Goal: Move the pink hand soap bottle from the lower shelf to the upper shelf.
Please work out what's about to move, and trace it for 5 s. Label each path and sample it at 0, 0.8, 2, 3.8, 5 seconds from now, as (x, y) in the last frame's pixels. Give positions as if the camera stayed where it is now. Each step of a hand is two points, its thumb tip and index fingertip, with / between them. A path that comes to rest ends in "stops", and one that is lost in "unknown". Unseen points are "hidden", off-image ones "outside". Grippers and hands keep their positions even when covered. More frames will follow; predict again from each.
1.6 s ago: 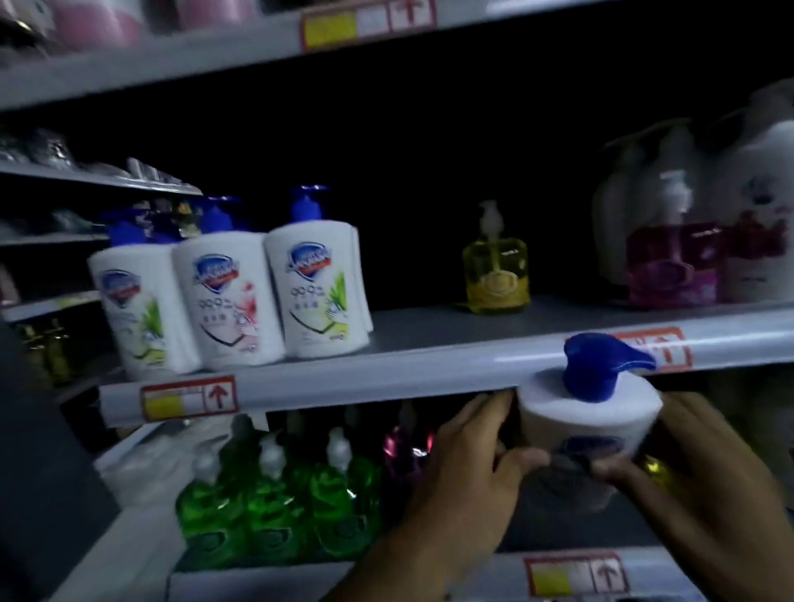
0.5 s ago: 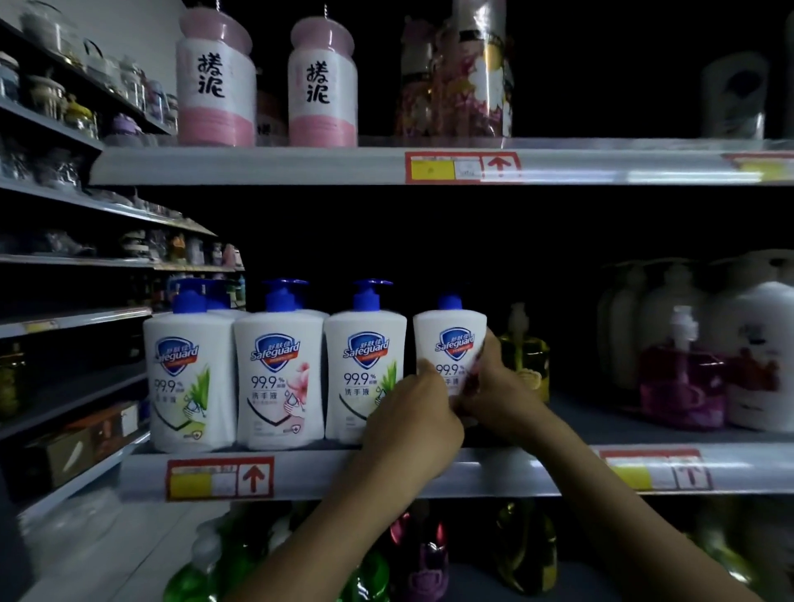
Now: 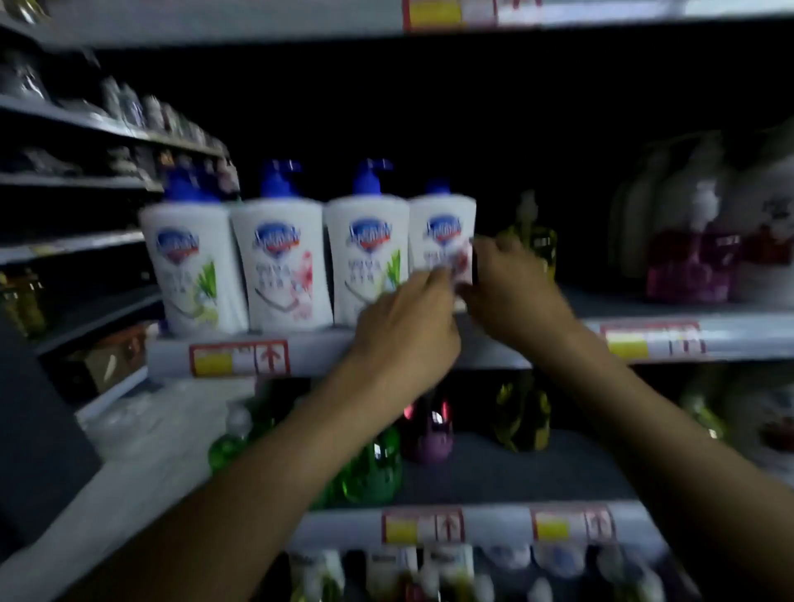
white Safeguard bottle with pink flower label: (442, 246) (419, 230) stops
white Safeguard bottle with pink flower label: hidden (744, 583) outside (463, 243) (447, 247)
left hand: (441, 312)/(446, 268) (552, 578)/(555, 575) outside/(705, 594) (418, 245)/(415, 195) (409, 288)/(406, 263)
right hand: (460, 285)/(475, 242) (613, 589)/(606, 579) outside (470, 264)/(471, 209) (441, 292)/(481, 208)

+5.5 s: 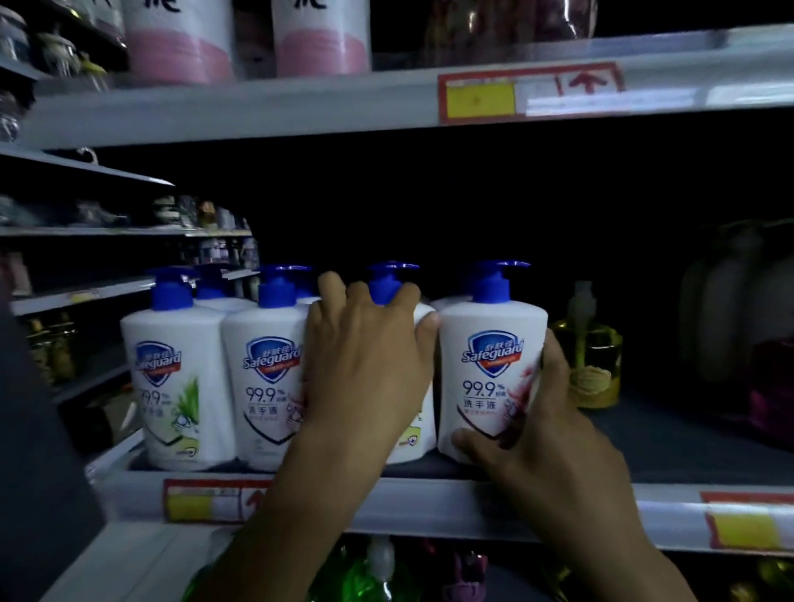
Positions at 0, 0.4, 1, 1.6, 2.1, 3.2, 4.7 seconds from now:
yellow hand soap bottle: (584, 360) (584, 360) (584, 360) (584, 360) (579, 360) (558, 387) (558, 387)
pink hand soap bottle: (772, 385) (772, 385) (772, 385) (772, 385) (772, 385) outside outside
left hand: (430, 308)/(402, 290) (421, 313)/(395, 295) (321, 317)/(318, 280) (334, 334)/(311, 304) (505, 421)/(512, 381) (744, 374)/(758, 355) outside
right hand: (449, 438)/(542, 318) (469, 444)/(508, 378) (491, 447)/(478, 389) (501, 441)/(494, 381) (559, 368)/(580, 352) outside outside

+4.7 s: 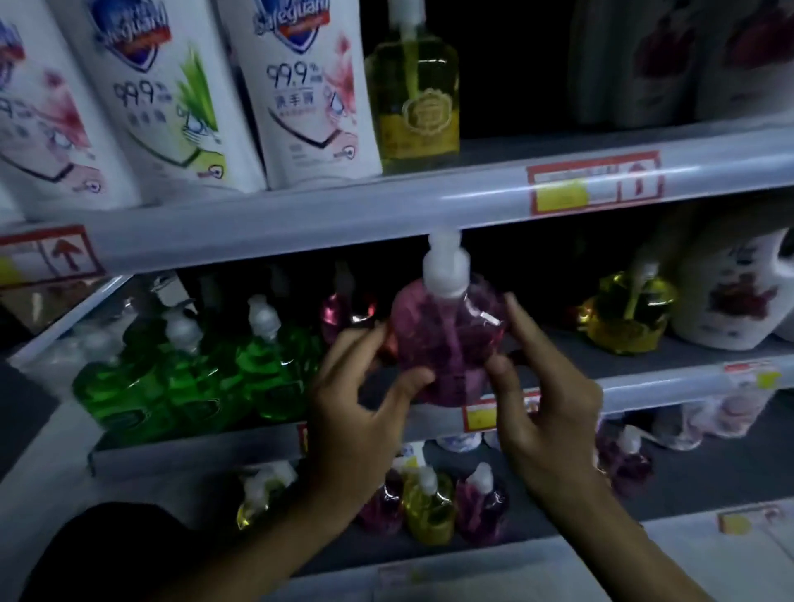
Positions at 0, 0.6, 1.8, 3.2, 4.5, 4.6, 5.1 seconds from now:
pink hand soap bottle: (448, 335) (385, 350) (355, 361) (344, 362) stops
yellow hand soap bottle: (459, 309) (459, 309) (459, 309) (462, 305) (496, 331) (519, 318) (637, 10)
left hand: (428, 356)/(403, 317) (374, 378)/(355, 344) (346, 413)/(326, 352) (437, 317)/(451, 315) (482, 361)/(485, 293) (500, 346)/(512, 268) (548, 85)/outside
right hand: (496, 351)/(511, 299) (421, 349)/(414, 311) (373, 306)/(373, 312) (486, 330)/(483, 317) (522, 373)/(543, 308) (540, 366)/(577, 296) (663, 90)/outside

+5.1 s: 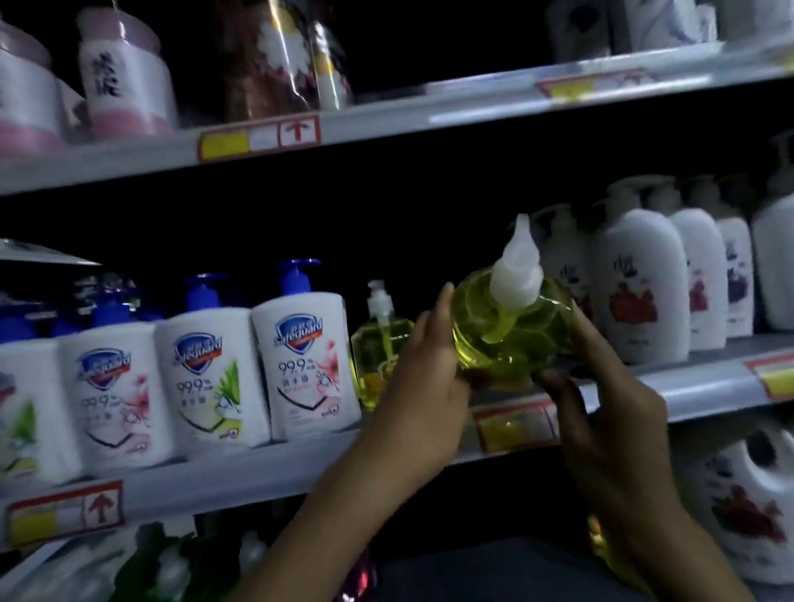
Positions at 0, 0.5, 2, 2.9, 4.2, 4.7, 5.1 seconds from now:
yellow hand soap bottle: (511, 323) (497, 348) (450, 343) stops
yellow hand soap bottle: hidden hidden (619, 530) (603, 547) (547, 310) (539, 333) (531, 332)
left hand: (463, 369)/(461, 272) (494, 347)/(477, 287) (589, 565)/(593, 521) (598, 570)/(567, 505) (531, 348)/(527, 291) (531, 340)/(511, 289) (548, 370)/(528, 364)
right hand: (540, 372)/(564, 303) (520, 354)/(521, 298) (642, 529)/(642, 531) (643, 587)/(638, 518) (579, 356)/(588, 277) (573, 339)/(579, 302) (565, 362)/(556, 355)

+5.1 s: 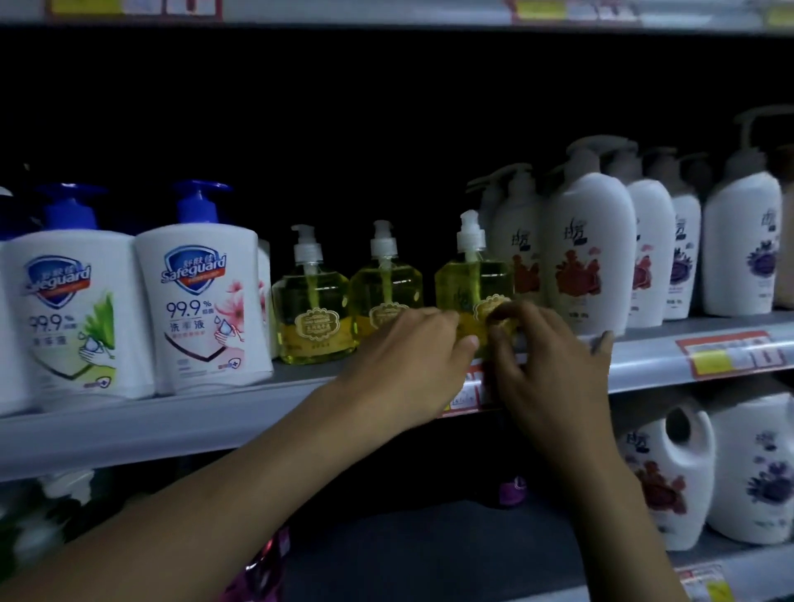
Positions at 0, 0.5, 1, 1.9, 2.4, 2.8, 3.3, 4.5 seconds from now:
pink hand soap bottle: (510, 487) (510, 487) (510, 487) (510, 492) (432, 524) (393, 532) (343, 513) (297, 511)
left hand: (480, 333)/(462, 328) (463, 338)/(448, 357) (450, 380)/(448, 350) (489, 505)/(490, 498) (417, 562)/(410, 500) (353, 593)/(363, 521) outside/(240, 536) outside
right hand: (499, 327)/(492, 319) (484, 329)/(463, 305) (508, 361)/(510, 330) (527, 516)/(519, 487) (506, 556)/(487, 510) (382, 571)/(419, 494) (335, 536)/(357, 504) outside

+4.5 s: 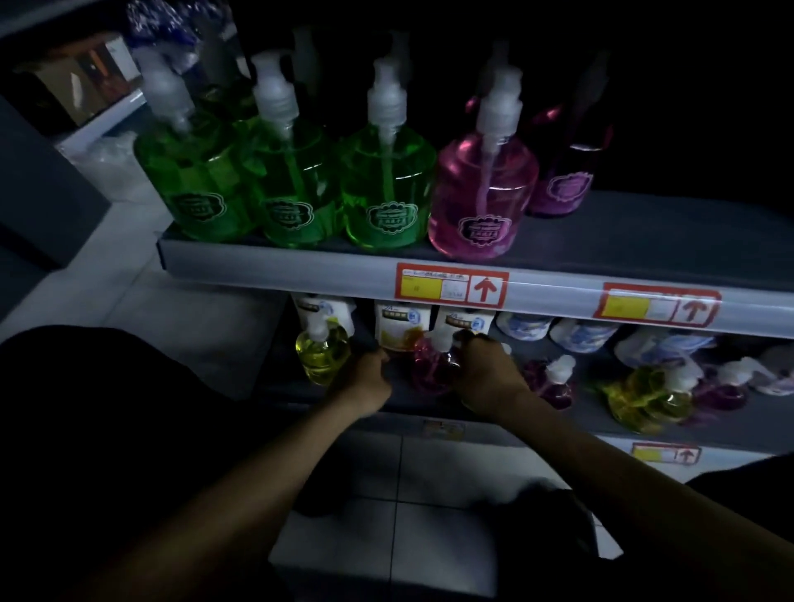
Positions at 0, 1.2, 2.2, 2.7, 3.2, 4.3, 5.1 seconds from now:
pink hand soap bottle: (435, 362) (493, 429) (634, 213) (599, 205) (582, 206) (574, 205) (574, 206)
left hand: (380, 381)/(389, 359) (480, 465)/(523, 396) (594, 245)/(616, 131) (572, 240)/(578, 143) (492, 236)/(533, 133) (494, 230)/(530, 137) (550, 316)/(567, 301)
right hand: (443, 362)/(449, 344) (493, 354)/(521, 355) (659, 257)/(706, 148) (627, 223)/(652, 136) (582, 256)/(648, 142) (570, 254)/(640, 145) (655, 267)/(668, 232)

